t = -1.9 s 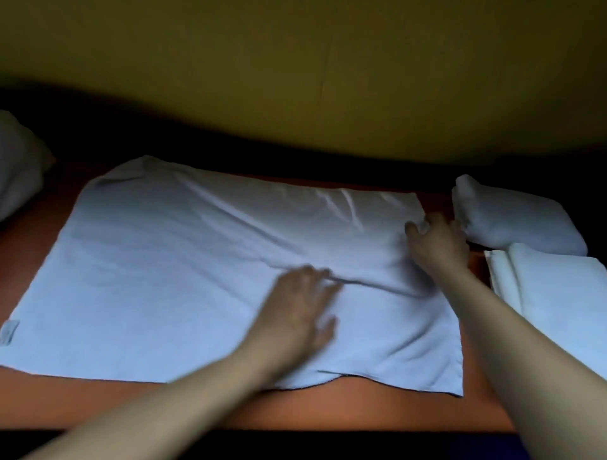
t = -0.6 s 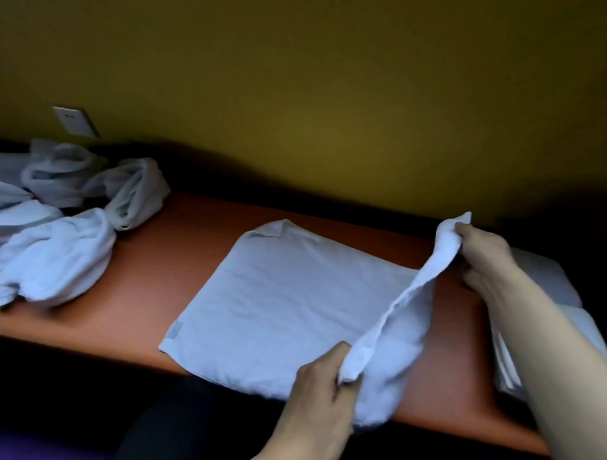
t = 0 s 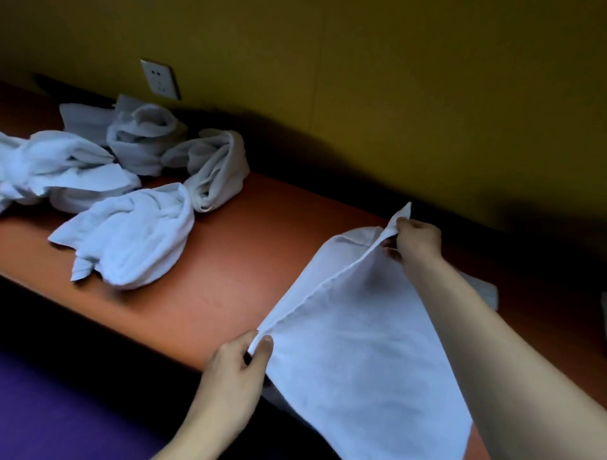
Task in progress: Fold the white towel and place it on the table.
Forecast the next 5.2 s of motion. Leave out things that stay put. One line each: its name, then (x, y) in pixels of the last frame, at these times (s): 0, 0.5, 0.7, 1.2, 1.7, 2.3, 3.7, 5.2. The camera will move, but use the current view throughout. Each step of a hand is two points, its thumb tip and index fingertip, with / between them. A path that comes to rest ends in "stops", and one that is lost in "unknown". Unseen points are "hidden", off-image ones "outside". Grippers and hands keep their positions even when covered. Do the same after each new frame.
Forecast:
white towel with label: (370, 346) (371, 339) (365, 342) (360, 332) (376, 342) (388, 374) (381, 352) (322, 318)
left hand: (270, 333)/(266, 358) (315, 296)/(310, 277) (337, 234)/(349, 234) (320, 240)/(325, 226) (268, 340)/(245, 332) (250, 375)/(244, 337) (318, 271)/(305, 281) (256, 311)/(271, 307)
right hand: (400, 220)/(394, 219) (381, 225)/(378, 219) (385, 226)/(374, 228) (373, 221)/(372, 217) (433, 417)/(446, 432) outside (490, 320)/(485, 331) (288, 333)/(284, 326)

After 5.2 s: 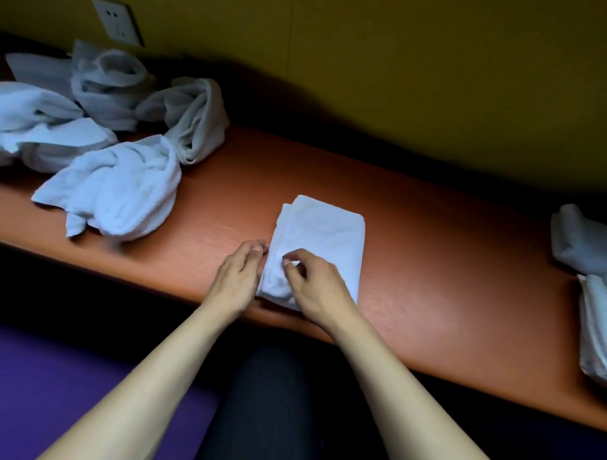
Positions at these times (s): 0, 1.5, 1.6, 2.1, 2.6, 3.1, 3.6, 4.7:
white towel with label: (318, 247) (567, 306) (577, 294) outside outside outside stops
left hand: (256, 249)/(269, 246) outside outside outside outside outside outside (120, 281)/(119, 245)
right hand: (288, 262)/(283, 259) outside outside outside outside outside outside (177, 252)/(172, 215)

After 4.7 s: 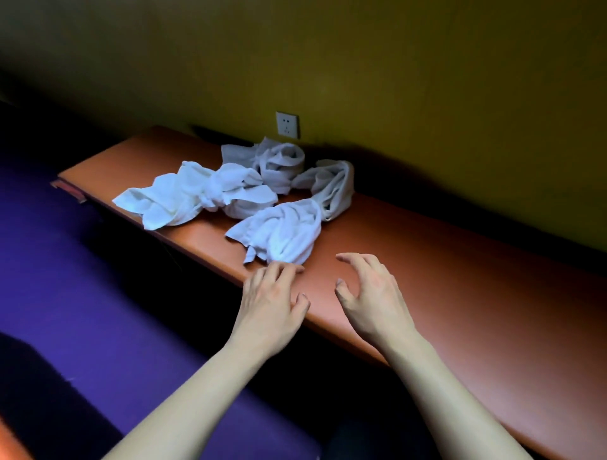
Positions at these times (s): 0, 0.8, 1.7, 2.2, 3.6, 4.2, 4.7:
white towel with tear: (280, 232) (332, 271) (495, 270) (500, 292) (474, 367) (487, 324) (557, 371)
left hand: (303, 296)/(301, 272) (351, 322)/(354, 308) (560, 212)/(533, 218) outside (398, 312)/(407, 302) (423, 318)/(412, 309) (452, 303)/(429, 261)
right hand: (340, 283)/(338, 257) (367, 312)/(362, 286) outside outside (439, 340)/(439, 331) outside outside

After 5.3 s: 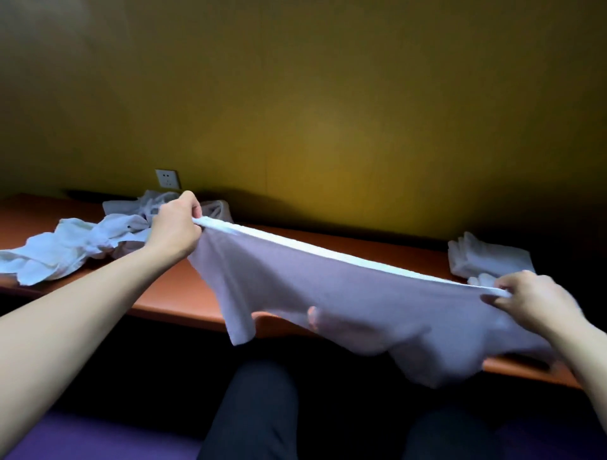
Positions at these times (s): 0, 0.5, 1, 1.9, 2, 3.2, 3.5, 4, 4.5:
white towel with tear: (346, 299) (338, 281) (332, 283) (323, 300) (322, 300) (345, 298) (329, 291) (304, 281) (283, 291)
left hand: (186, 224)/(197, 217) (185, 223)/(189, 216) (184, 212)/(181, 207) (256, 245)/(248, 233) (273, 248)/(269, 238) (457, 316)/(449, 315) (399, 282)/(399, 288) (272, 266)/(275, 279) (216, 279)/(220, 292)
right hand: (481, 299)/(496, 302) (487, 257)/(486, 259) (497, 242)/(496, 245) (414, 261)/(424, 252) (411, 270)/(415, 264) (452, 266)/(456, 271) (428, 239)/(432, 245) (320, 215)/(321, 218) (266, 220)/(265, 221)

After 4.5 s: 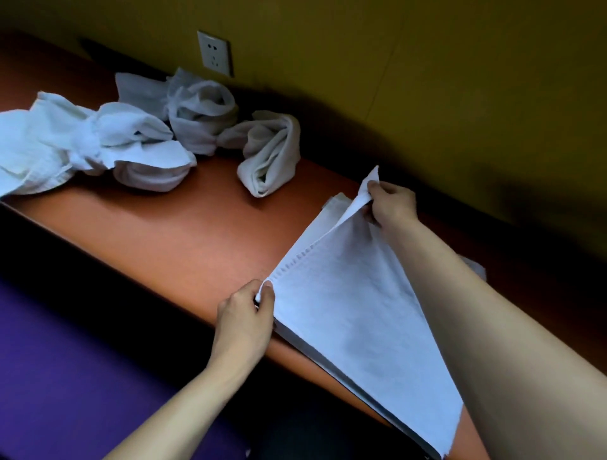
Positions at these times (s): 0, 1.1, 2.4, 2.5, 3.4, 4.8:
white towel with tear: (365, 318) (380, 340) (379, 344) (379, 343) (423, 360) (386, 328)
left hand: (266, 282)/(268, 306) (260, 348)/(259, 348) (305, 260)/(297, 261) (310, 268)/(297, 255) (417, 376)/(432, 339) (338, 357)/(347, 346)
right hand: (370, 184)/(364, 184) outside (499, 324)/(492, 337) (490, 325)/(482, 337) (538, 388)/(527, 409) (394, 376)/(404, 341)

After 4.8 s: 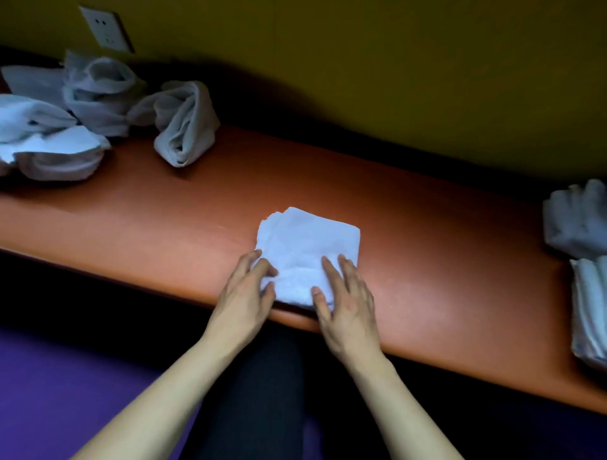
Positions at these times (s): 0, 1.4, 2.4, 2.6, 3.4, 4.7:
white towel with tear: (308, 254) (528, 237) (536, 212) stops
crumpled white towel: (183, 121) (183, 121) (183, 121) (183, 121) (183, 121) (336, 241)
left hand: (270, 287)/(276, 277) (469, 280)/(472, 242) (431, 265)/(424, 244) (384, 255)/(380, 235) (191, 164)/(186, 126) (326, 221)/(326, 226)
right hand: (317, 290)/(326, 262) (495, 286)/(514, 260) (451, 271)/(452, 248) (412, 262)/(413, 240) (266, 197)/(270, 172) (419, 238)/(421, 232)

